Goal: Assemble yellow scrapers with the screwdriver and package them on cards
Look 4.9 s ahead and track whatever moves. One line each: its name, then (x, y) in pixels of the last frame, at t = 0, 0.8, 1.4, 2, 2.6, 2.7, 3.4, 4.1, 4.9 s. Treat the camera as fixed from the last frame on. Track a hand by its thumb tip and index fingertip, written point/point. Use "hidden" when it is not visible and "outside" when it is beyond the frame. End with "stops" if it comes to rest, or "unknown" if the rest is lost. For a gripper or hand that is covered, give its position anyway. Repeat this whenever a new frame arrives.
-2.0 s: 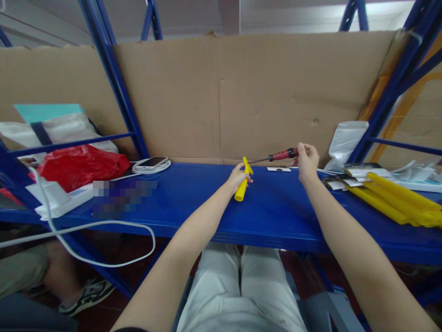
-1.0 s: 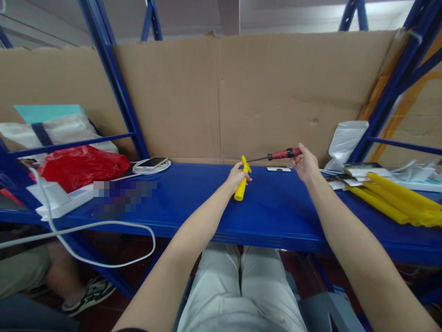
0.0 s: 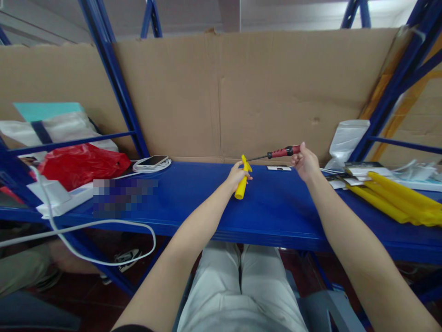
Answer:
right hand: (300, 138)/(297, 148) (301, 137)/(298, 147) (302, 136)/(301, 151) (300, 137)/(301, 150) (301, 138)/(299, 147) (300, 138)/(299, 148) (294, 143)/(299, 152) (297, 139)/(299, 151) (305, 143)/(310, 154)

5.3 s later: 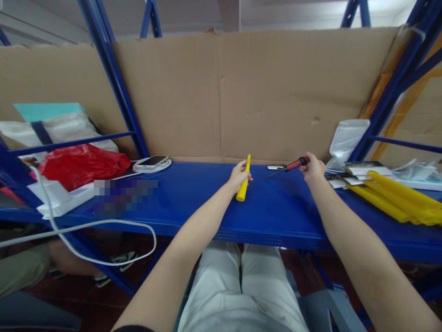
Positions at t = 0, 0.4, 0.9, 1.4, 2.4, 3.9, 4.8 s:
red and black screwdriver: (290, 167) (291, 173) (292, 176) stops
black and white packaging card: (278, 167) (278, 167) (278, 167) (278, 167) (277, 168) (257, 164) (257, 156)
left hand: (250, 176)/(248, 160) (249, 175)/(248, 161) (247, 180)/(249, 170) (249, 179)/(252, 171) (248, 177)/(253, 171) (245, 170)/(246, 170) (241, 170)/(241, 164)
right hand: (306, 153)/(313, 159) (305, 166)/(310, 165) (305, 171)/(310, 168) (299, 163)/(297, 161) (280, 170)/(281, 169) (270, 167)/(269, 168) (266, 165)/(269, 167)

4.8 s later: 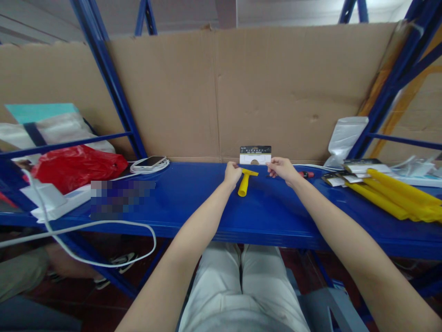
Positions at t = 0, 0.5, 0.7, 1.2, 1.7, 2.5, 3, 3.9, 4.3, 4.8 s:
yellow plastic scraper: (245, 182) (244, 181) (244, 178) (242, 176) (239, 171) (219, 166) (225, 165) (261, 182) stops
black and white packaging card: (256, 155) (257, 153) (258, 152) (258, 153) (257, 154) (258, 155) (254, 157) (252, 166) (253, 159) (251, 164)
left hand: (240, 169)/(239, 164) (249, 181)/(245, 182) (249, 178)/(246, 180) (246, 173)/(247, 172) (240, 162)/(242, 164) (218, 161)/(217, 162) (225, 160)/(226, 161) (251, 161)/(255, 162) (238, 153)/(250, 158) (246, 166)/(244, 158)

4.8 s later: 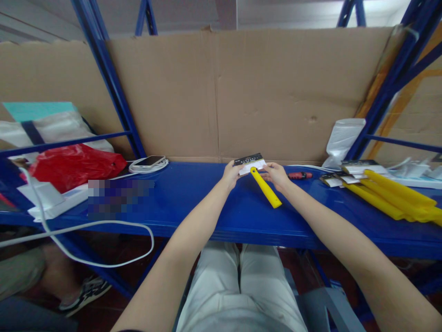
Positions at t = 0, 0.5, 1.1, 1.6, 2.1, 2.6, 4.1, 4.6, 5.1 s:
yellow plastic scraper: (261, 182) (262, 182) (262, 181) (262, 181) (275, 174) (313, 173) hidden hidden hidden
black and white packaging card: (249, 164) (248, 165) (246, 165) (247, 164) (265, 154) (309, 152) hidden hidden hidden
left hand: (245, 166)/(243, 159) (243, 167)/(237, 155) (244, 168)/(239, 156) (244, 167)/(238, 155) (246, 166)/(237, 157) (247, 167)/(240, 159) (249, 169)/(242, 161) (254, 187)/(256, 179) (255, 188)/(256, 184)
right hand: (262, 166)/(263, 165) (256, 168)/(260, 162) (254, 176)/(250, 169) (255, 177)/(246, 173) (268, 172)/(260, 164) (306, 170)/(301, 161) unknown

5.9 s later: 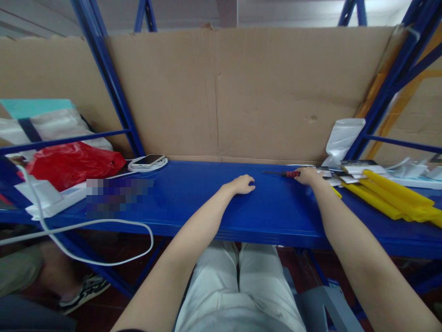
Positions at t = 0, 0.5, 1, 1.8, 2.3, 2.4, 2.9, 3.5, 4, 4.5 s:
yellow plastic scraper: (329, 186) (329, 186) (329, 186) (323, 181) (321, 178) (320, 174) (277, 175) (271, 174) (267, 177) (260, 171)
red and black screwdriver: (288, 173) (297, 176) stops
black and white packaging card: (320, 172) (320, 172) (320, 172) (315, 169) (312, 167) (311, 162) (261, 164) (259, 165) (261, 167) (257, 164)
left hand: (254, 188)/(256, 184) (254, 188)/(256, 184) (254, 187)/(255, 183) (254, 187)/(255, 181) (254, 187)/(254, 181) (254, 187)/(254, 181) (256, 176)/(255, 168) (259, 166)/(262, 167) (258, 169)/(262, 167) (248, 162)/(252, 157)
right hand: (294, 175)/(293, 172) (292, 178)/(297, 183) (292, 175)/(297, 181) unknown

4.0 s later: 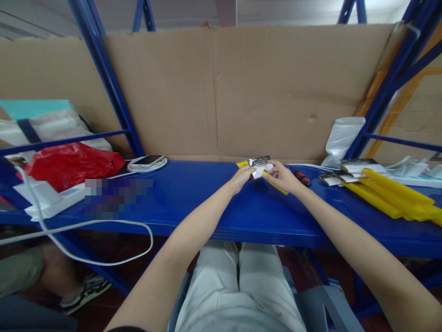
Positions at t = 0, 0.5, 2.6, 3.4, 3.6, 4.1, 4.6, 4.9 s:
yellow plastic scraper: (267, 176) (259, 171) (231, 168) (235, 171) stops
black and white packaging card: (260, 167) (256, 163) (253, 170) (270, 167) (270, 168) (272, 172) stops
left hand: (257, 169)/(261, 166) (247, 161)/(251, 157) (240, 162)/(233, 159) (235, 165)/(230, 159) stops
right hand: (264, 174)/(265, 163) (271, 165)/(273, 171) (270, 168)/(272, 170) (280, 167)/(283, 167) (280, 171)/(282, 169) (279, 172)/(280, 164) (270, 178)/(269, 176) (271, 176)/(269, 175)

